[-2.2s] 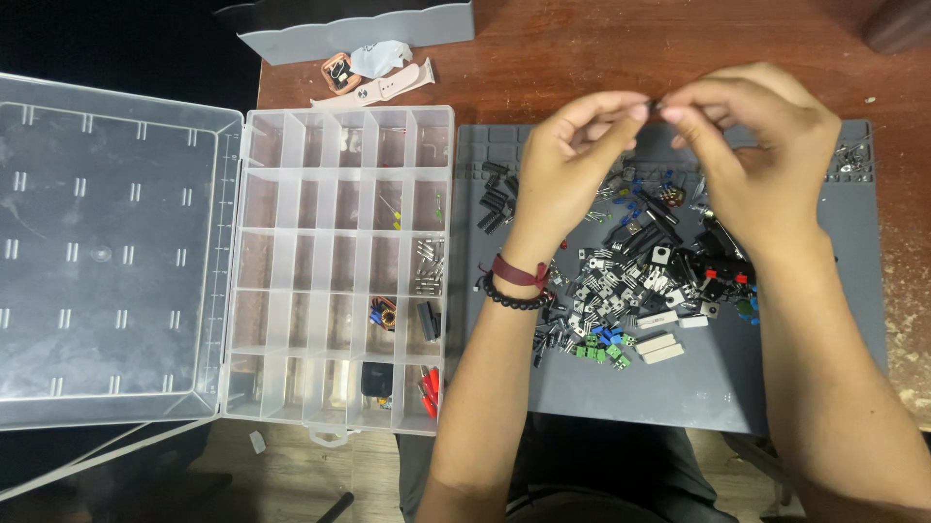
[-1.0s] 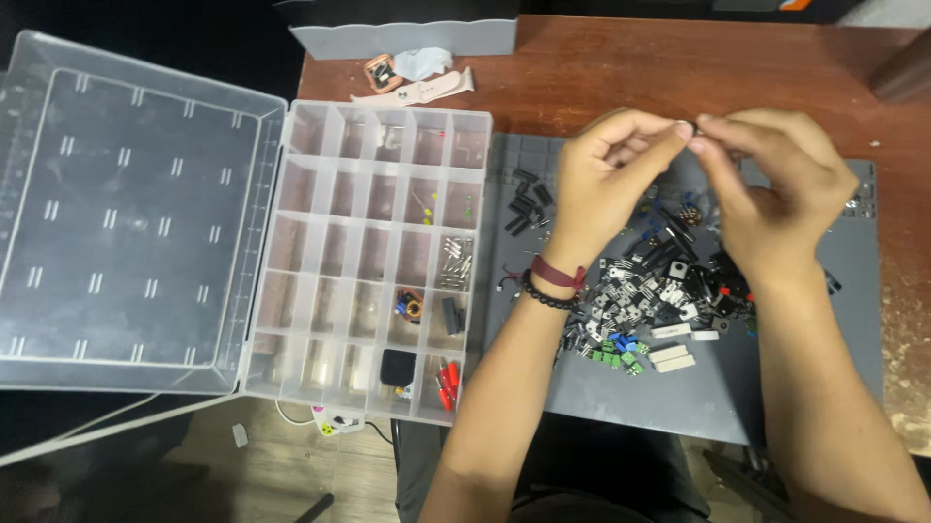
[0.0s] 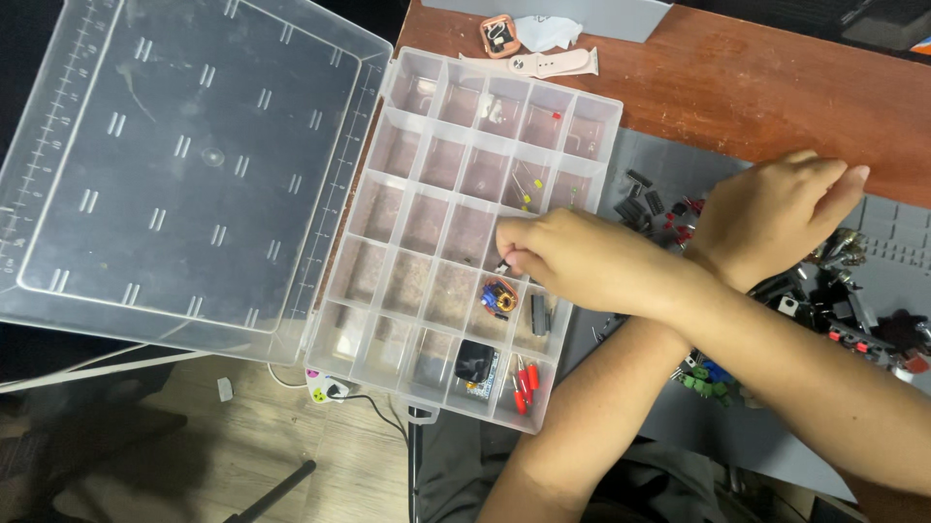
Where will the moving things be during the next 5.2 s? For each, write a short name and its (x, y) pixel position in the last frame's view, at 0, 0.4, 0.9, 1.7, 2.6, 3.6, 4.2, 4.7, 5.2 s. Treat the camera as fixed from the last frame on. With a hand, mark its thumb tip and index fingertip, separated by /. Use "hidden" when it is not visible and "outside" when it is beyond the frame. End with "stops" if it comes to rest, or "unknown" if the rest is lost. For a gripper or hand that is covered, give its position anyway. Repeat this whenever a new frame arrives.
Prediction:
small black transistor with metal tab: hidden hidden hidden (736, 302) (775, 272) outside outside outside outside
left hand: (857, 177)/(831, 199) (849, 170)/(815, 196) (822, 148)/(792, 180) (837, 154)/(788, 185) (858, 154)/(843, 168) outside outside outside outside
right hand: (516, 254)/(530, 263) (564, 231)/(546, 215) (833, 217)/(837, 202) (746, 323)/(722, 301) (772, 282)/(773, 276) outside outside (921, 188)/outside outside

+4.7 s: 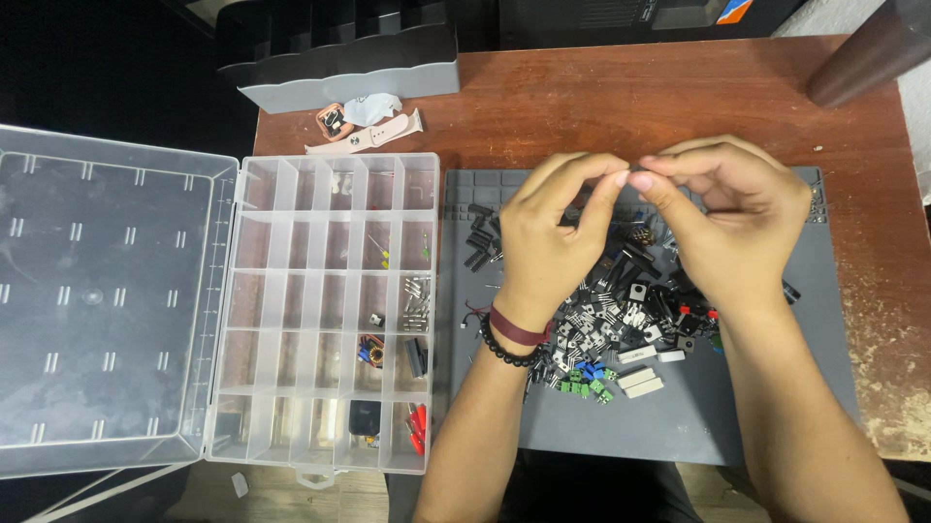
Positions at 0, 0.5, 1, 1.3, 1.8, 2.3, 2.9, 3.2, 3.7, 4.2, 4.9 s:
small black transistor with metal tab: (634, 169) (679, 140) (629, 166) (634, 163) (630, 168) (621, 159) (619, 160) (615, 162) (485, 269) (433, 296) (382, 321)
left hand: (617, 172)/(622, 172) (617, 169)/(632, 163) (615, 170)/(618, 177) (618, 170)/(624, 169) (612, 164)/(621, 185) (616, 171)/(614, 142) (608, 165)/(612, 156) (597, 165)/(609, 158) (602, 168)/(601, 170) (577, 160)/(579, 158) (541, 149)/(545, 150)
right hand: (632, 176)/(650, 167) (664, 153)/(682, 131) (630, 180)/(644, 158) (637, 163)/(648, 162) (637, 163)/(643, 165) (637, 163)/(628, 185) (626, 162)/(624, 149) (619, 166)/(626, 155) (487, 277)/(492, 261) (388, 328)/(379, 338) (589, 286)/(579, 269)

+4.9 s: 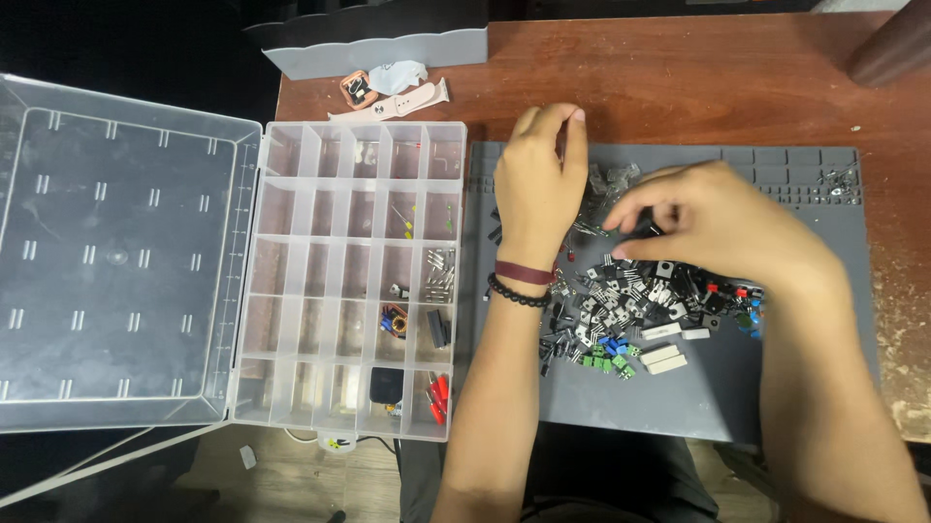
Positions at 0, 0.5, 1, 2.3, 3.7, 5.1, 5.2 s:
small black transistor with metal tab: hidden (616, 236) (679, 146) (696, 188) (673, 143) (656, 131) (653, 129)
left hand: (576, 117)/(578, 119) (607, 121)/(614, 126) (666, 145)/(680, 136) (689, 194)/(702, 192) (661, 143)/(665, 135) (641, 133)/(649, 134) (640, 132)/(651, 137)
right hand: (618, 260)/(609, 242) (621, 248)/(621, 241) (676, 166)/(687, 133) (696, 190)/(706, 175) (676, 151)/(684, 147) (683, 139)/(665, 117) (666, 161)/(664, 120)

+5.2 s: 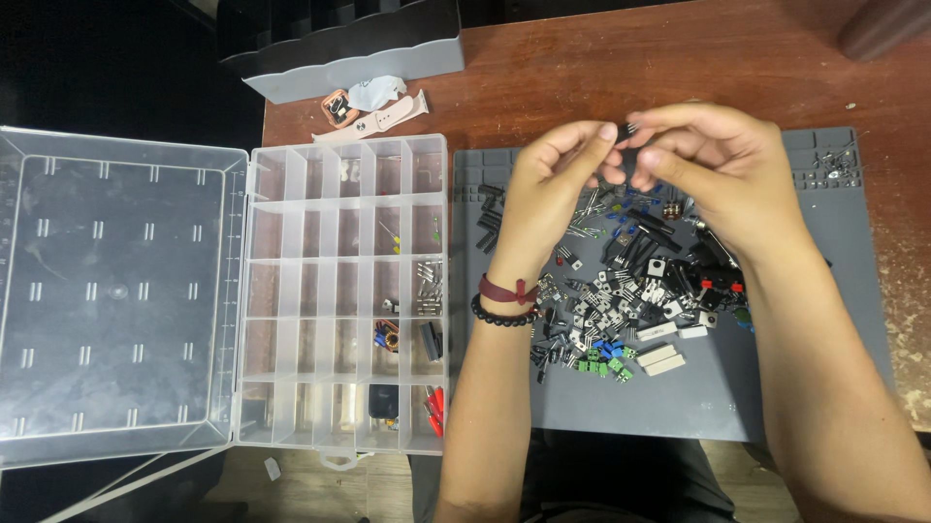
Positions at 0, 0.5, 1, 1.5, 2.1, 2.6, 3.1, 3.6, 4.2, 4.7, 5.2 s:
small black transistor with metal tab: (626, 131) (650, 117) (629, 141) (636, 133) (636, 134) (634, 133) (638, 131) (643, 127) (641, 130) (630, 132) (657, 120)
left hand: (611, 135)/(625, 138) (631, 142)/(626, 116) (617, 138)/(623, 136) (629, 140)/(630, 139) (626, 134)/(627, 139) (623, 134)/(621, 137) (622, 131)/(625, 125) (631, 137)/(632, 123) (632, 141)/(635, 125) (642, 153)/(622, 115) (628, 132)/(635, 113)
right hand: (641, 162)/(636, 120) (654, 126)/(647, 93) (627, 158)/(645, 116) (641, 134)/(638, 141) (646, 131)/(641, 143) (639, 136)/(638, 151) (645, 132)/(637, 146) (643, 135)/(645, 115) (636, 136)/(636, 114) (632, 138)/(635, 131) (642, 134)/(655, 99)

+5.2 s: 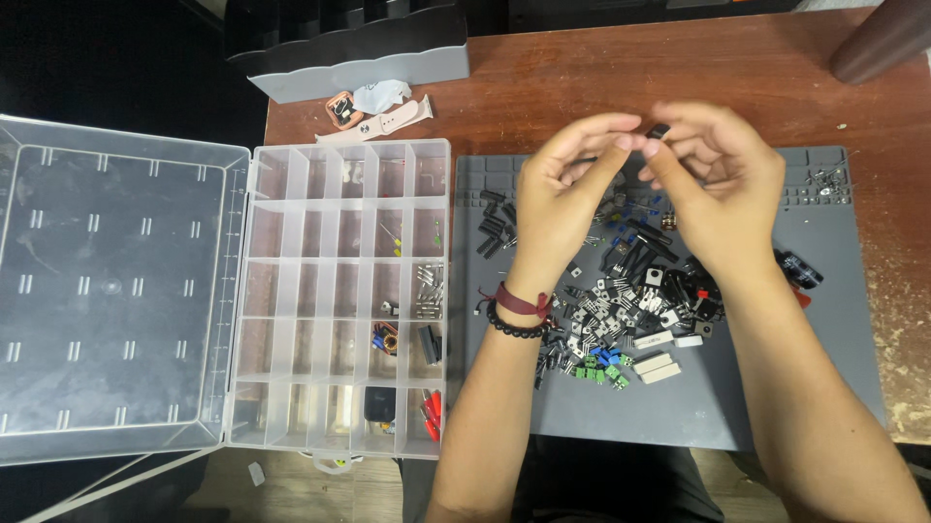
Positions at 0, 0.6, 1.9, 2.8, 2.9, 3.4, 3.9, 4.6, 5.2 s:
small black transistor with metal tab: (656, 132) (655, 142) (506, 263) (391, 292) stops
small black transistor with metal tab: (573, 269) (573, 269) (573, 269) (573, 269) (573, 269) (568, 272) (598, 226) (658, 168) (648, 157)
left hand: (631, 142)/(638, 124) (634, 155)/(650, 138) (611, 149)/(617, 150) (566, 136)/(579, 132) (558, 132)/(568, 132) (569, 136)/(577, 141) (588, 141)/(599, 143) (649, 168)/(668, 148) (643, 156)/(654, 147)
right hand: (644, 144)/(657, 111) (663, 139)/(663, 132) (487, 273)/(491, 261) (618, 159)/(622, 140) (608, 193)/(608, 176) (572, 291)/(568, 264) (607, 241)/(599, 225) (668, 173)/(672, 156) (655, 160)/(662, 149)

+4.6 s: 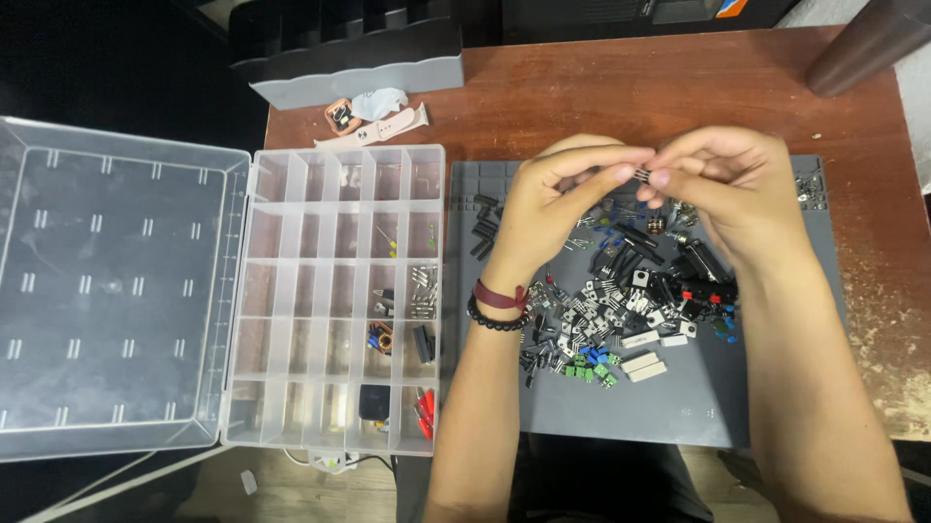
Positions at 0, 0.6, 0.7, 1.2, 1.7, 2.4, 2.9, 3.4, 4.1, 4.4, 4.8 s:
small black transistor with metal tab: (642, 174) (633, 164) (635, 166) (639, 162) (637, 152) (642, 155) (643, 154) (631, 148) (624, 154) (630, 150) (641, 145)
left hand: (630, 173)/(647, 154) (625, 162)/(635, 154) (626, 164)/(635, 156) (625, 159)/(629, 154) (624, 158)/(630, 146) (627, 158)/(633, 154) (631, 162)/(643, 143) (624, 155)/(621, 147) (617, 154)/(618, 145) (616, 153)/(617, 150) (636, 169)/(636, 162)
right hand: (650, 179)/(653, 163) (637, 167)/(644, 157) (639, 168)/(646, 157) (644, 176)/(643, 148) (639, 159)/(644, 145) (645, 160)/(643, 148) (648, 143)/(637, 171) (636, 157)/(621, 164) (614, 166)/(626, 149) (632, 155)/(645, 144) (639, 161)/(646, 143)

